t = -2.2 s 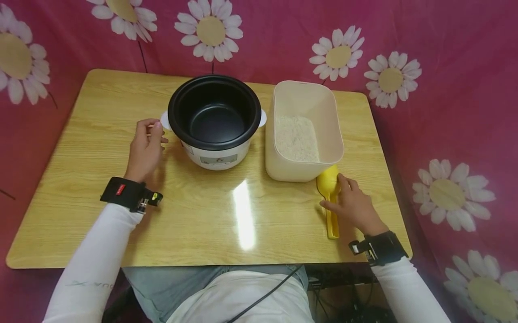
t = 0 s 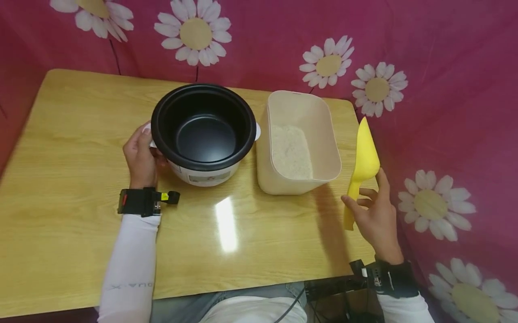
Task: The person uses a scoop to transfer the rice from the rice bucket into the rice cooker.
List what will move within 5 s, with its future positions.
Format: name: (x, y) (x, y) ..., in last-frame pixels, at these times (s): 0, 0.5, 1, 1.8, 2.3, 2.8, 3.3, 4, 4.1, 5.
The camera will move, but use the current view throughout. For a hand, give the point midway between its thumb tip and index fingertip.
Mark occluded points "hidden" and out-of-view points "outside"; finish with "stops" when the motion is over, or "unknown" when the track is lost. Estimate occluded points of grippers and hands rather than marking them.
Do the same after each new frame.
yellow plastic scoop: (363, 170) (345, 152) (321, 144) (311, 137) (313, 136) (312, 142) (303, 141) (298, 139) (300, 139) (291, 145)
right hand: (358, 183) (343, 167) (326, 158) (320, 151) (320, 151) (319, 156) (311, 154) (305, 150) (308, 150) (296, 154)

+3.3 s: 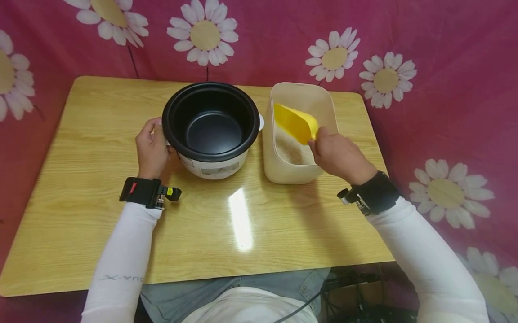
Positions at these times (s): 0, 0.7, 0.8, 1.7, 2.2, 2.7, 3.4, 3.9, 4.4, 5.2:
yellow plastic scoop: (307, 132) (303, 131) (305, 131) (297, 138) (292, 140) (292, 140) (291, 142) (291, 135) (293, 130) (299, 125)
right hand: (316, 146) (311, 143) (314, 143) (303, 147) (298, 150) (296, 152) (298, 154) (297, 145) (299, 138) (306, 136)

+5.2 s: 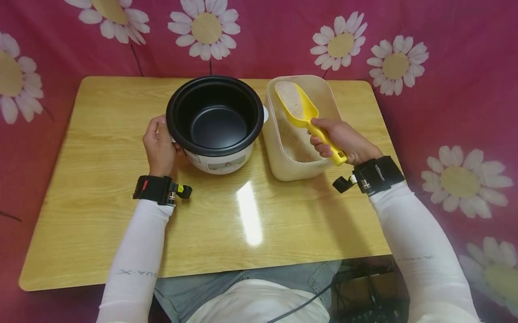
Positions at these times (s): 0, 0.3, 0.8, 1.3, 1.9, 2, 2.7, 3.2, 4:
yellow plastic scoop: (304, 117) (307, 114) (308, 110) (287, 105) (246, 115) (242, 117) (241, 116) (242, 115) (244, 102)
right hand: (311, 127) (313, 125) (313, 123) (297, 120) (259, 130) (257, 131) (256, 132) (259, 130) (261, 120)

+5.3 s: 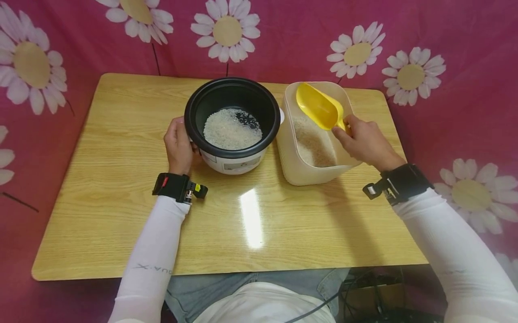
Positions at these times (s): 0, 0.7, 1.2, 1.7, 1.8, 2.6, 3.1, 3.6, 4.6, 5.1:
yellow plastic scoop: (330, 118) (330, 120) (328, 123) (330, 123) (328, 124) (324, 127) (320, 131) (318, 135) (312, 139) (309, 138)
right hand: (337, 130) (336, 134) (334, 138) (338, 139) (337, 139) (332, 140) (326, 145) (322, 148) (316, 152) (317, 150)

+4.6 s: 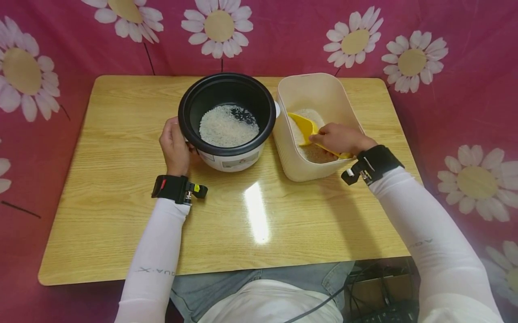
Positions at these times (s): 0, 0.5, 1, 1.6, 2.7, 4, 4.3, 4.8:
yellow plastic scoop: (310, 133) (307, 133) (308, 128) (310, 125) (320, 118) (323, 113) (318, 112) (295, 111)
right hand: (315, 146) (316, 145) (312, 139) (314, 134) (323, 127) (327, 123) (323, 125) (304, 125)

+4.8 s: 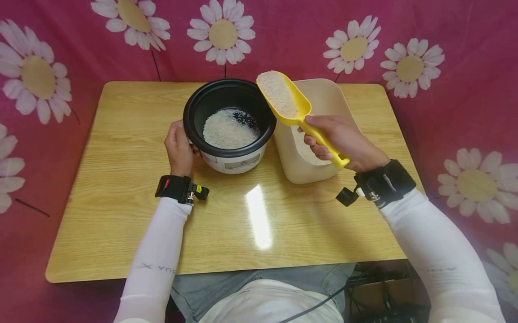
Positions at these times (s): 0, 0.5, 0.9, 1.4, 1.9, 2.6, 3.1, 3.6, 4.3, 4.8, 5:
yellow plastic scoop: (295, 114) (279, 121) (266, 121) (257, 120) (257, 117) (257, 109) (259, 107) (298, 79) (317, 80) (332, 97) (332, 101)
right hand: (303, 127) (288, 136) (277, 137) (269, 137) (269, 135) (273, 128) (279, 123) (305, 99) (321, 100) (336, 113) (338, 118)

